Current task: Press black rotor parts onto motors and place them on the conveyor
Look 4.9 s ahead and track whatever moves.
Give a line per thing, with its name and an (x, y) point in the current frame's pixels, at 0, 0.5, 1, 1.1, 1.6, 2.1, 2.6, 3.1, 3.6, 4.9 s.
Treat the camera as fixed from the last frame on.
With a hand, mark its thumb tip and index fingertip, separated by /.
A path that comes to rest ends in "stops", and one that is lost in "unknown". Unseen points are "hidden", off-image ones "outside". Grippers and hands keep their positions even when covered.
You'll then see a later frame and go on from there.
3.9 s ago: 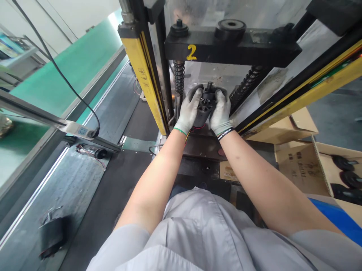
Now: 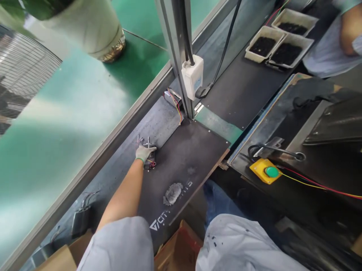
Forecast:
grey cylindrical motor with wires: (148, 154) (149, 154) (171, 175) (212, 226) hidden hidden hidden hidden hidden hidden
left hand: (154, 149)/(145, 147) (158, 149)/(147, 149) (168, 154)/(164, 154) (182, 169)/(181, 163) outside outside outside outside outside unknown

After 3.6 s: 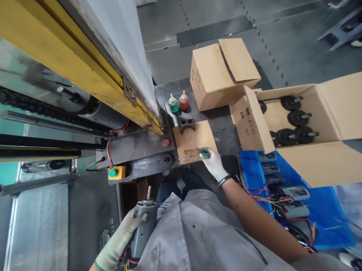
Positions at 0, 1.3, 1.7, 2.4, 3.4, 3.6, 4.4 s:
grey cylindrical motor with wires: (144, 230) hidden hidden (136, 224) (115, 239) (101, 251) outside
green applicator stick: (203, 153) (202, 158) (183, 175) (161, 196) (195, 146) stops
right hand: (201, 154)/(200, 153) (201, 160)/(201, 160) (174, 184)/(174, 179) (161, 200)/(158, 198) (134, 173)/(127, 154) unknown

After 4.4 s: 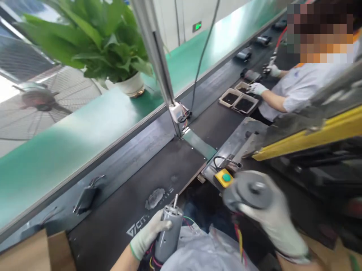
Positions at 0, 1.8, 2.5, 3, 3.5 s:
grey cylindrical motor with wires: (169, 235) outside outside outside outside
left hand: (172, 223)/(178, 212) outside (326, 205)/(325, 179) outside/(353, 154) (359, 188)/(348, 162)

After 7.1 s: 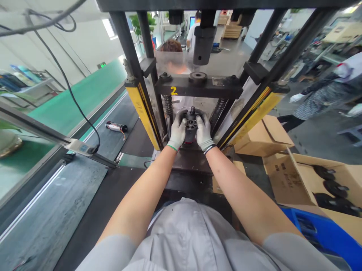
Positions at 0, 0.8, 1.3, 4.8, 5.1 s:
grey cylindrical motor with wires: hidden outside outside (6, 241) hidden
left hand: (187, 118)/(187, 111) (185, 115)/(188, 109) (184, 113)/(188, 108) (81, 212)/(100, 203) (112, 218)/(122, 201)

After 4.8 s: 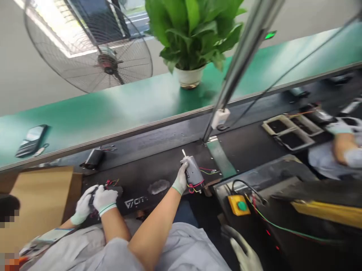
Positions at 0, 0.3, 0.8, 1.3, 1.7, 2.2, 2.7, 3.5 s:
left hand: (187, 162)/(194, 165) (246, 249)/(244, 224) outside outside outside outside outside outside

